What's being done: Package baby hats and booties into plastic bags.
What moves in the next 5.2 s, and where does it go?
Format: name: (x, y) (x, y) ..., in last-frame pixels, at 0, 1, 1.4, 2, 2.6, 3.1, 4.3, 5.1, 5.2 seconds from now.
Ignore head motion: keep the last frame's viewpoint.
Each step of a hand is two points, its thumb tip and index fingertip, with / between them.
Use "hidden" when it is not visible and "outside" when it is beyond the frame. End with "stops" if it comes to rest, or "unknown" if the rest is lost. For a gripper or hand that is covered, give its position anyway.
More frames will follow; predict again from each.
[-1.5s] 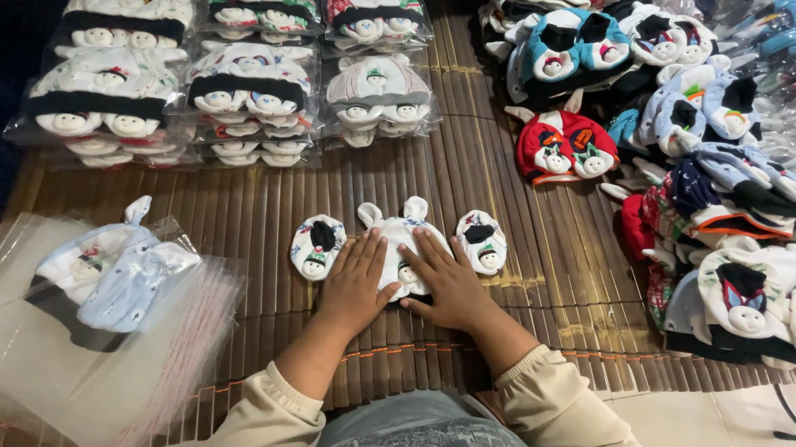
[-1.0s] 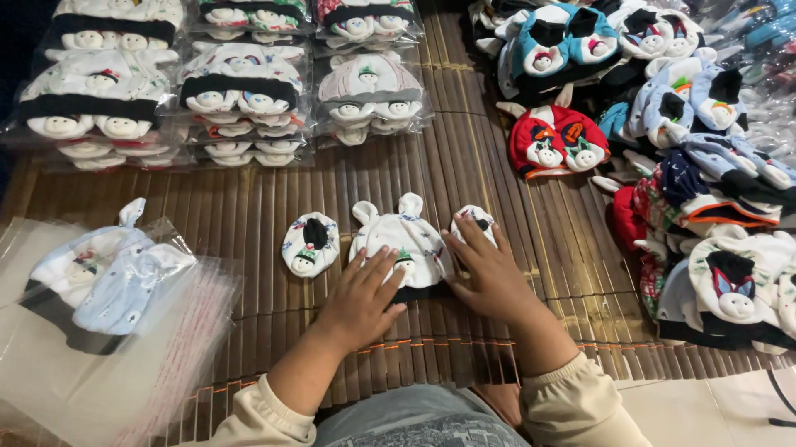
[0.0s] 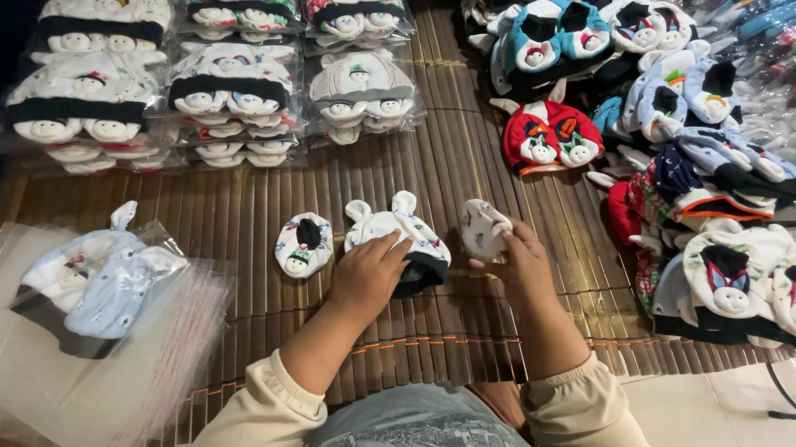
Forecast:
white baby hat with ears and black brim: (398, 246) (401, 239) (398, 241) (397, 243) (389, 240) (387, 242) (392, 235) (389, 221) (391, 225)
white patterned baby bootie: (485, 231) (437, 267) (415, 283) (415, 287) (397, 283) stops
white patterned baby bootie: (303, 245) (303, 245) (303, 245) (303, 245) (303, 245) (303, 245) (303, 226) (386, 254) (374, 259)
left hand: (406, 259)/(411, 237) (414, 252)/(425, 238) (404, 265)/(418, 247) (393, 271)/(414, 250) (366, 265)/(379, 242) (354, 274)/(362, 250) (357, 286)/(348, 278) (362, 267)/(368, 237) (360, 247)/(364, 241)
right hand: (505, 233)/(498, 221) (423, 290)/(421, 276) (432, 291)/(421, 279) (425, 299)/(426, 285) (428, 275)/(427, 266) (421, 277)/(426, 261) (316, 249)/(307, 227) (393, 274)/(382, 252) (375, 284)/(360, 259)

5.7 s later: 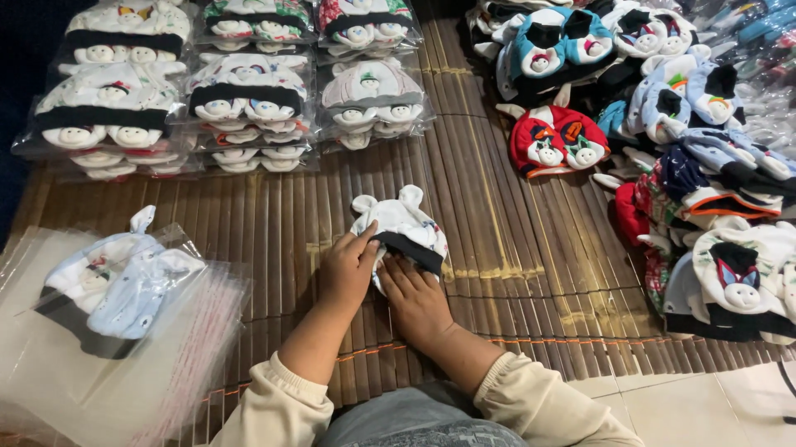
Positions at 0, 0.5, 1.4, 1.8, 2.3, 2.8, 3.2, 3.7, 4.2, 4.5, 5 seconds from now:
white patterned baby bootie: (383, 269) (381, 276) (379, 287) stops
left hand: (373, 241)/(375, 220) (368, 269)/(368, 252) (360, 276)/(363, 268) (366, 279)/(365, 270) (357, 269)/(360, 262) (360, 288)/(359, 270) (389, 247)/(385, 214) (393, 249)/(382, 213) (390, 246)/(383, 212) (391, 248)/(383, 213) (386, 248)/(376, 207)
right hand: (389, 287)/(374, 262) (376, 300)/(370, 280) (400, 301)/(381, 279) (439, 285)/(438, 268) (434, 277)/(437, 268) (443, 280)/(441, 271) (397, 245)/(390, 220) (402, 276)/(405, 249) (414, 289)/(414, 283) (410, 296)/(413, 291) (379, 244)/(380, 209)

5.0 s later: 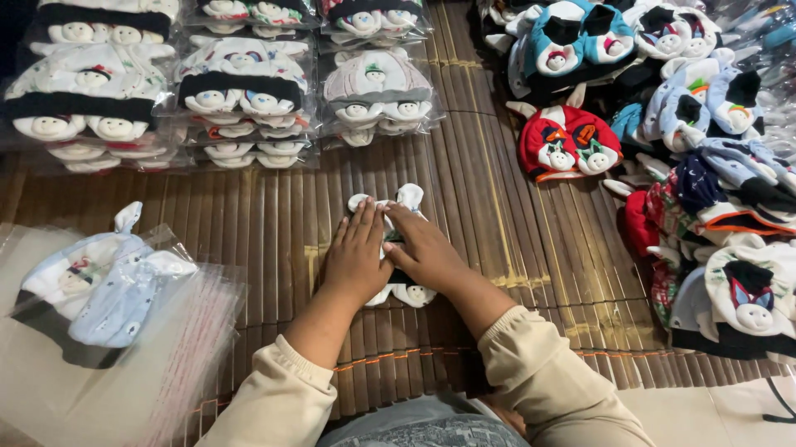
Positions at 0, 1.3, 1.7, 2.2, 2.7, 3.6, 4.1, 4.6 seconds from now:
clear plastic bag: (126, 291) (126, 291) (117, 305) (174, 324) (185, 328) (236, 298) (249, 289) (267, 266)
light blue baby hat with black brim: (94, 287) (94, 287) (94, 287) (94, 287) (94, 287) (56, 293) (71, 300) (71, 300)
left hand: (390, 249)/(381, 207) (82, 346)/outside (112, 347)/(79, 347) (194, 377)/(195, 363) (236, 378)/(219, 367) (147, 313)/(111, 303) (310, 285)/(297, 260) (346, 270)/(327, 237)
right hand: (384, 246)/(386, 210) (402, 248)/(399, 223) (400, 237)/(406, 209) (264, 329)/(225, 313) (238, 331)/(214, 320) (309, 301)/(306, 292) (339, 298)/(320, 282) (440, 234)/(468, 234)

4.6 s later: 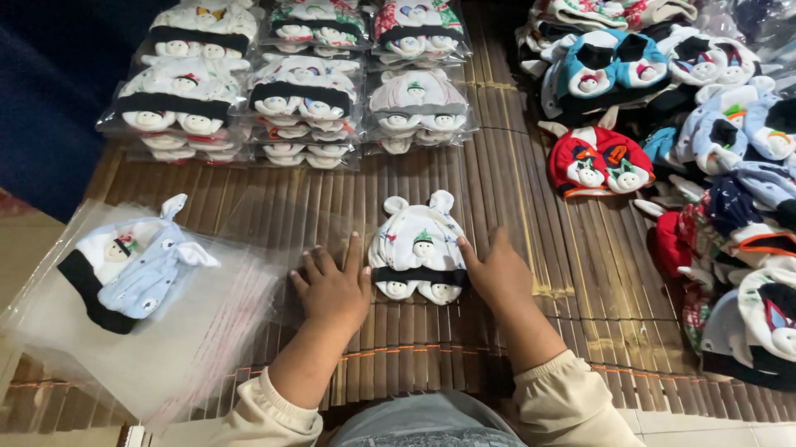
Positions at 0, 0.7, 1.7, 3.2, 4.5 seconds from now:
white baby hat with ears and black brim: (418, 243) (420, 245) (466, 256) (452, 254) (478, 253)
white patterned baby bootie: (440, 291) (440, 291) (511, 285) hidden hidden
white patterned baby bootie: (397, 288) (397, 288) (471, 303) hidden hidden
clear plastic bag: (296, 258) (295, 261) (303, 257) (315, 258) (337, 237)
left hand: (368, 270)/(353, 237) (363, 277)/(353, 239) (408, 291)/(407, 259) (448, 288)/(444, 284) (366, 286)/(367, 279)
right hand: (461, 243)/(489, 245) (438, 257)/(471, 255) (482, 259)/(507, 233) (456, 286)/(449, 266) (505, 296)/(507, 261)

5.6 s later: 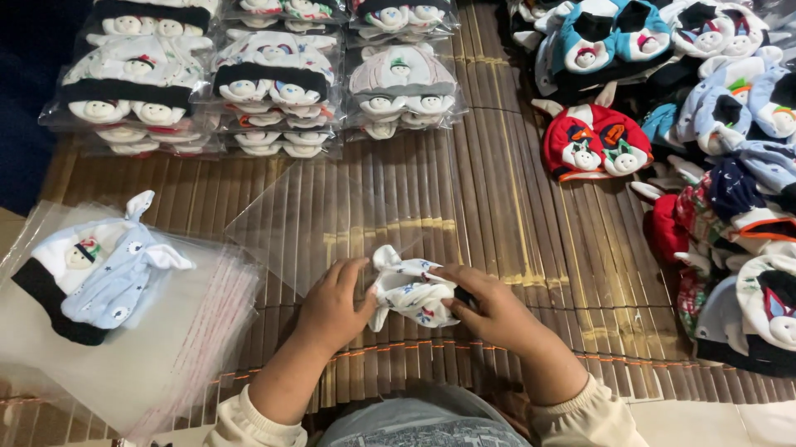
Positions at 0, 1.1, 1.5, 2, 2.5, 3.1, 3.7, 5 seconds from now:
white baby hat with ears and black brim: (413, 291) (405, 266) (412, 252) (405, 242) (408, 234) (412, 233) (404, 210) (401, 213)
clear plastic bag: (321, 236) (313, 235) (348, 235) (388, 225) (402, 235) (406, 232) (406, 226) (404, 226)
left hand: (372, 295)/(368, 261) (379, 264)/(375, 239) (415, 271)/(419, 234) (450, 289)/(457, 253) (474, 293)/(482, 256) (481, 306)/(489, 263) (477, 307)/(487, 266) (472, 289)/(478, 258)
right hand: (445, 304)/(435, 274) (409, 292)/(433, 257) (419, 288)/(441, 261) (427, 289)/(443, 263) (432, 282)/(449, 246) (440, 285)/(449, 246) (438, 275)/(445, 240) (396, 281)/(389, 246)

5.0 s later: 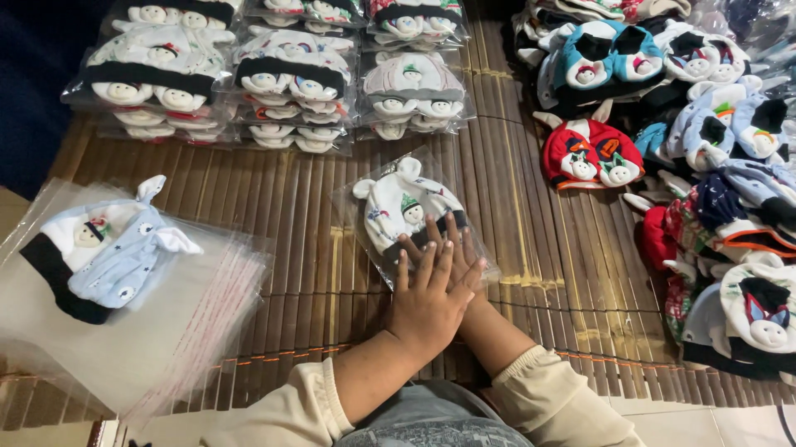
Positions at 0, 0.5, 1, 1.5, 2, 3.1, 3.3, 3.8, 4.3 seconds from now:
white patterned baby bootie: hidden hidden hidden (438, 235) (435, 234) (431, 258) stops
clear plastic bag: (413, 223) (408, 222) (410, 224) (414, 240) (410, 240) (409, 249) stops
left hand: (477, 289)/(485, 258) (469, 294)/(482, 262) (469, 299)/(483, 269) (404, 271)/(394, 235) (363, 246)/(345, 221) (407, 218)/(405, 177) stops
right hand: (399, 279)/(394, 243) (386, 271)/(384, 226) (397, 278)/(388, 244) (501, 332)/(484, 313) (455, 219)/(458, 220) (417, 211)/(414, 178) stops

